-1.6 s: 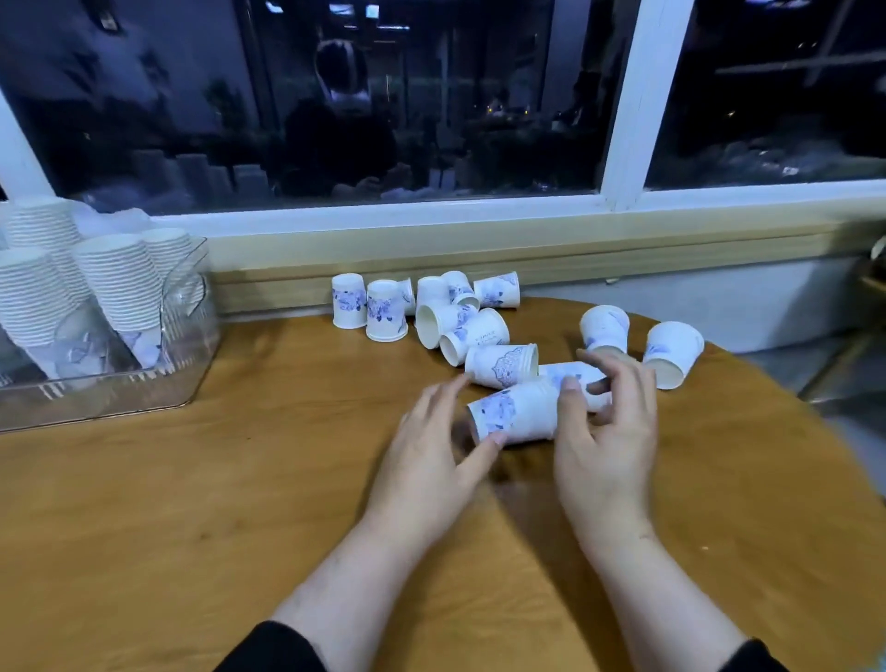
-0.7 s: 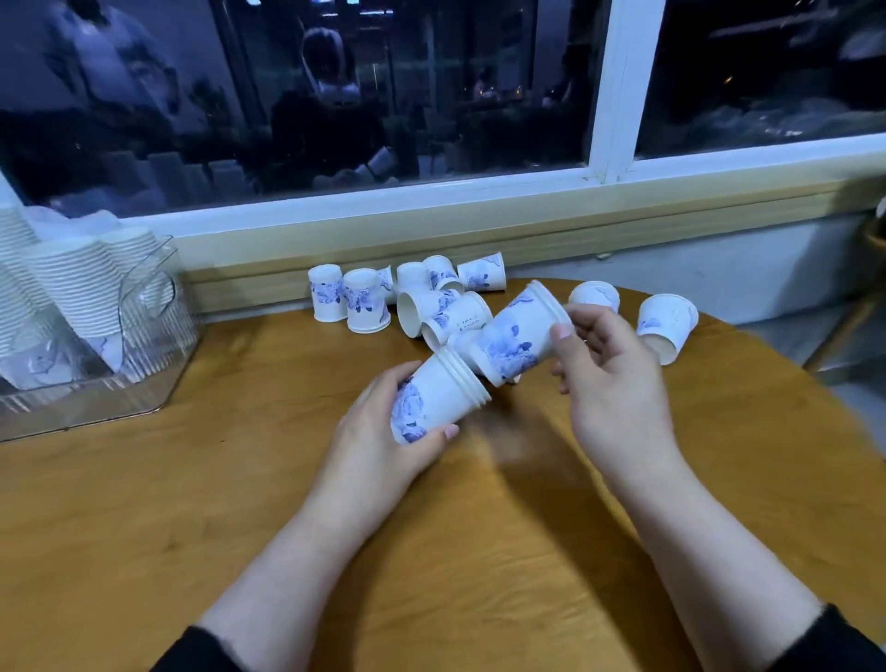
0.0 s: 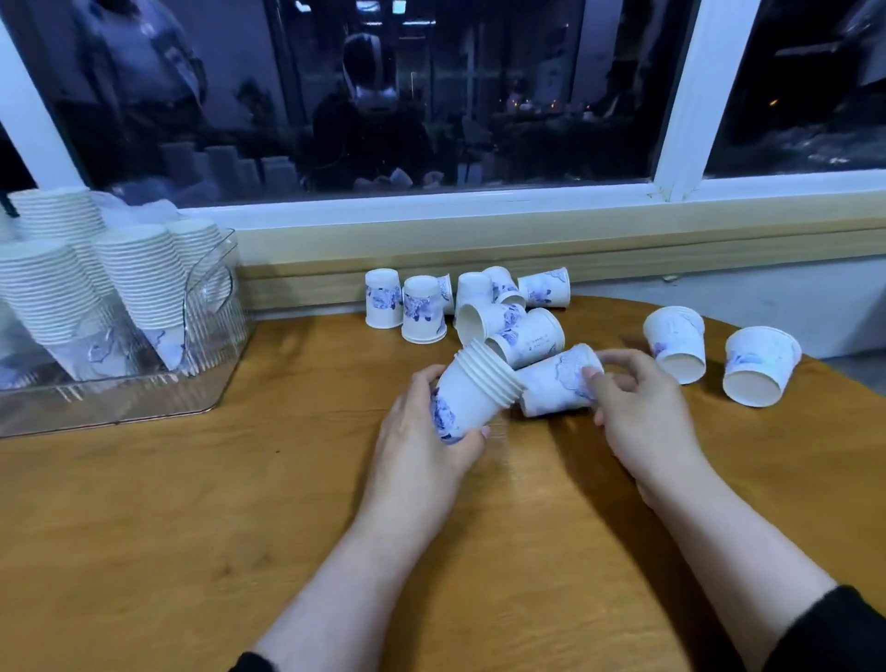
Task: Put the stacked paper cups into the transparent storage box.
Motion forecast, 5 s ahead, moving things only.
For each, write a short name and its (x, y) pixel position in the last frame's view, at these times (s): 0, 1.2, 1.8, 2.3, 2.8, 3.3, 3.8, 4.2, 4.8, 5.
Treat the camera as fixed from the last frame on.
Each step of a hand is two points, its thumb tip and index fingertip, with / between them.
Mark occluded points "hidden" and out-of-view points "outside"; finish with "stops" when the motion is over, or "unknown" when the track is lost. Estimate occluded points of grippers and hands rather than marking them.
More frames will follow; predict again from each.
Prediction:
stack of blue-patterned paper cups: (471, 394) (626, 386) (618, 377) (528, 358) (475, 359) (431, 363) (400, 357) stops
blue-patterned paper cup: (760, 364) (760, 364) (783, 275) hidden hidden hidden hidden hidden hidden hidden
blue-patterned paper cup: (676, 342) (676, 342) (676, 342) (654, 347) (637, 351) (462, 253) hidden hidden hidden hidden
blue-patterned paper cup: (527, 338) (527, 338) (527, 338) (527, 338) (527, 338) (527, 338) (527, 338) (520, 342) (503, 241) (410, 283)
left hand: (485, 430)/(451, 372) (627, 425)/(611, 360) (621, 420)/(601, 357) (551, 408)/(519, 353) (521, 391)/(467, 347) (465, 397)/(427, 347) (436, 397)/(386, 348) (431, 394)/(383, 345) (431, 396)/(387, 333) (422, 396)/(378, 328)
right hand: (589, 362)/(587, 357) (801, 322)/(821, 313) (837, 259)/(815, 282) (646, 303)/(626, 283) (615, 332)/(633, 311) (488, 224)/(495, 258) (540, 322)/(559, 297) (530, 331)/(534, 326) (553, 229)/(541, 230) (443, 260)/(424, 255)

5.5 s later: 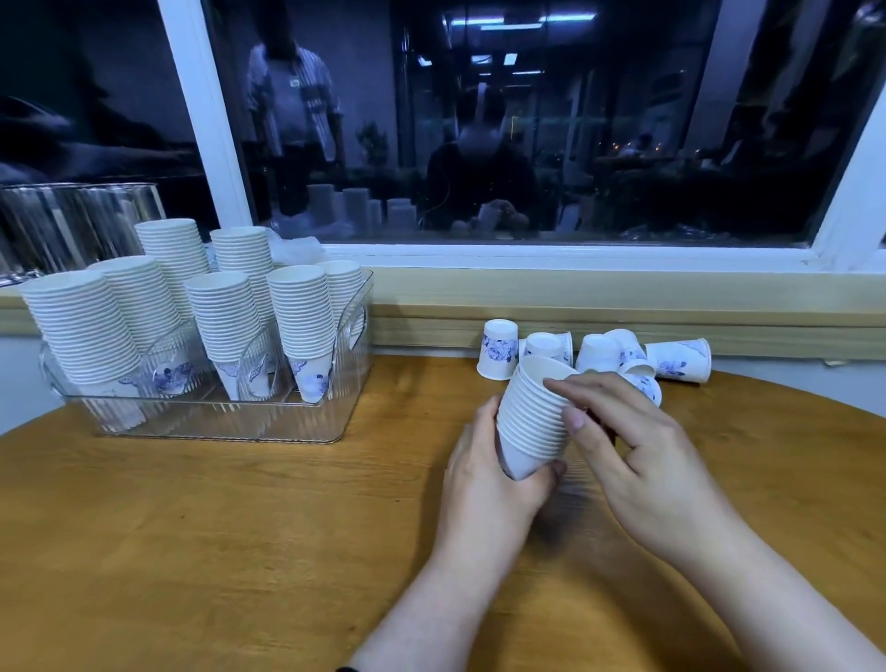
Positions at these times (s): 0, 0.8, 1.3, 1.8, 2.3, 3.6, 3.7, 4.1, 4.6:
stack of blue-patterned paper cups: (534, 417) (518, 408) (521, 410) (523, 412) (524, 402) (509, 391) (510, 391) (512, 393) (517, 397)
blue-patterned paper cup: (641, 392) (641, 392) (625, 391) (574, 343) hidden hidden hidden hidden hidden
blue-patterned paper cup: (598, 355) (598, 355) (598, 355) (598, 355) (598, 355) (598, 371) (602, 372) (619, 327) (548, 321)
left hand: (570, 468)/(515, 392) (537, 457)/(490, 387) (538, 457)/(492, 386) (538, 459)/(492, 386) (537, 457)/(494, 386) (523, 443)/(487, 376) (524, 442)/(487, 375) (527, 447)/(485, 376) (528, 449)/(492, 374)
right hand: (571, 412)/(544, 386) (628, 407)/(673, 380) (615, 392)/(650, 369) (607, 310)/(595, 362) (613, 319)/(593, 342) (582, 373)/(607, 371) (591, 369)/(615, 359) (650, 323)/(636, 331) (540, 336)/(590, 260)

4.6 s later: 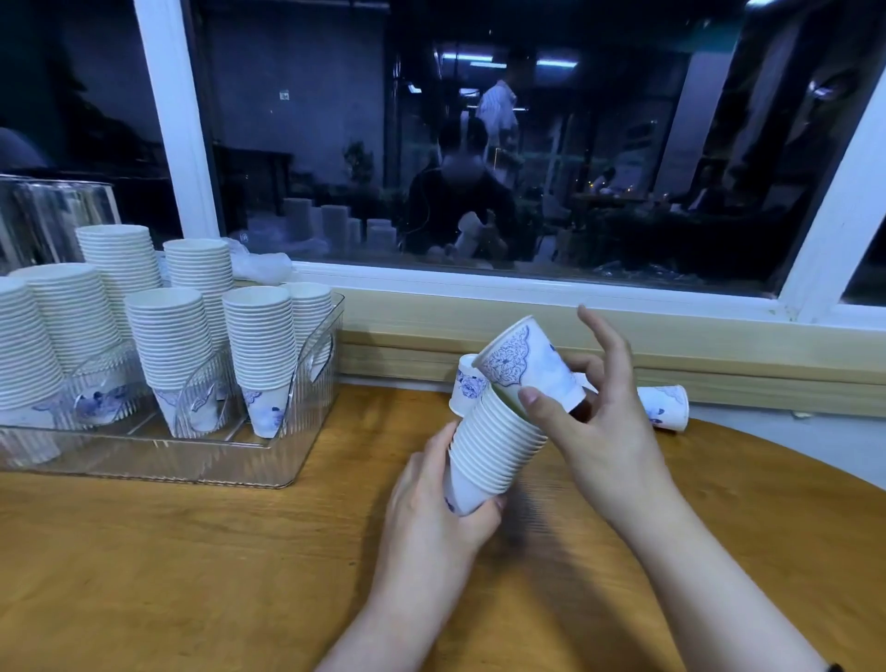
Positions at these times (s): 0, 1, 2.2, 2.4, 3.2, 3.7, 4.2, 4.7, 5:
stack of blue-patterned paper cups: (491, 448) (472, 425) (440, 415) (452, 423) (424, 402) (436, 405) (438, 402) (448, 407) (449, 406)
blue-patterned paper cup: (526, 402) (526, 402) (525, 347) (517, 384) hidden hidden hidden hidden hidden
blue-patterned paper cup: (540, 393) (540, 393) (540, 393) (533, 393) (518, 394) (502, 301) hidden hidden hidden
blue-patterned paper cup: (598, 396) (598, 396) (598, 396) (598, 396) (598, 396) (598, 396) (598, 396) (592, 395) (582, 389)
left hand: (501, 508)/(465, 421) (496, 485)/(453, 412) (437, 466)/(405, 392) (442, 474)/(417, 392) (439, 452)/(395, 398) (442, 459)/(404, 396) (454, 461)/(419, 405) (460, 467)/(422, 407) (462, 467)/(421, 403)
right hand: (519, 387)/(576, 308) (568, 363)/(532, 354) (514, 376)/(529, 320) (499, 394)/(485, 351) (536, 405)/(528, 395) (550, 296)/(537, 273) (576, 383)/(570, 373) (573, 401)/(604, 380) (573, 397)/(605, 371)

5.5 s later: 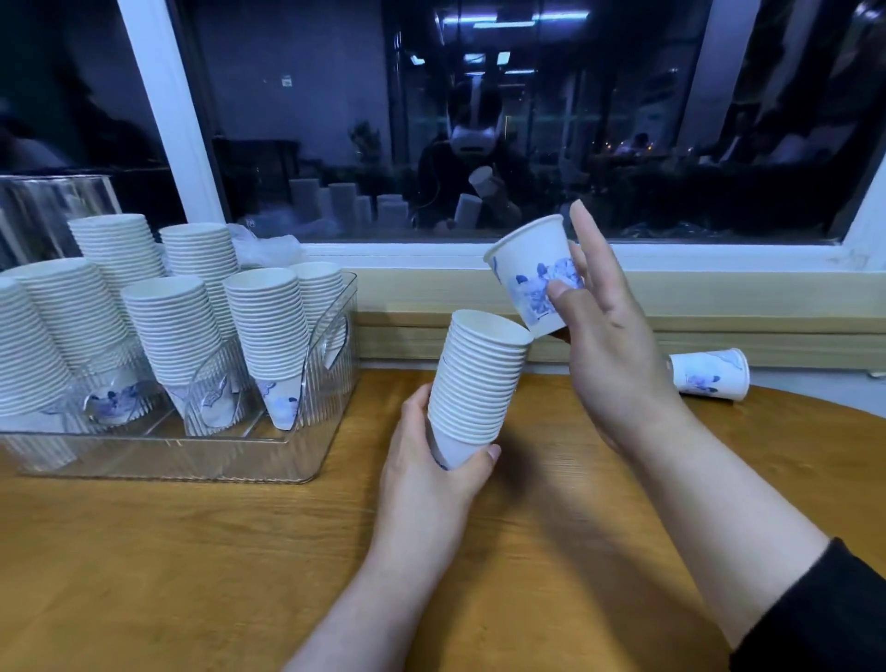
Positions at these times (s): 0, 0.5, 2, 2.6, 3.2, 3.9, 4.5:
stack of blue-patterned paper cups: (475, 388) (477, 393) (427, 359) (495, 379) (510, 368) (566, 371) (538, 385)
blue-patterned paper cup: (539, 274) (508, 291) hidden hidden hidden hidden hidden
blue-patterned paper cup: hidden hidden (515, 333) (567, 333) hidden hidden hidden
blue-patterned paper cup: (709, 374) (709, 374) (709, 374) (709, 374) (709, 374) (720, 359) (551, 309)
left hand: (500, 454)/(444, 383) (495, 457)/(451, 384) (460, 418)/(411, 360) (476, 445)/(449, 356) (531, 442)/(488, 370) (595, 446)/(548, 378) (562, 474)/(506, 379)
right hand: (555, 278)/(574, 206) (511, 312)/(551, 236) (494, 329)/(516, 321) (585, 338)/(548, 298) (758, 364)/(772, 348) (747, 351)/(735, 348) (578, 335)/(538, 326)

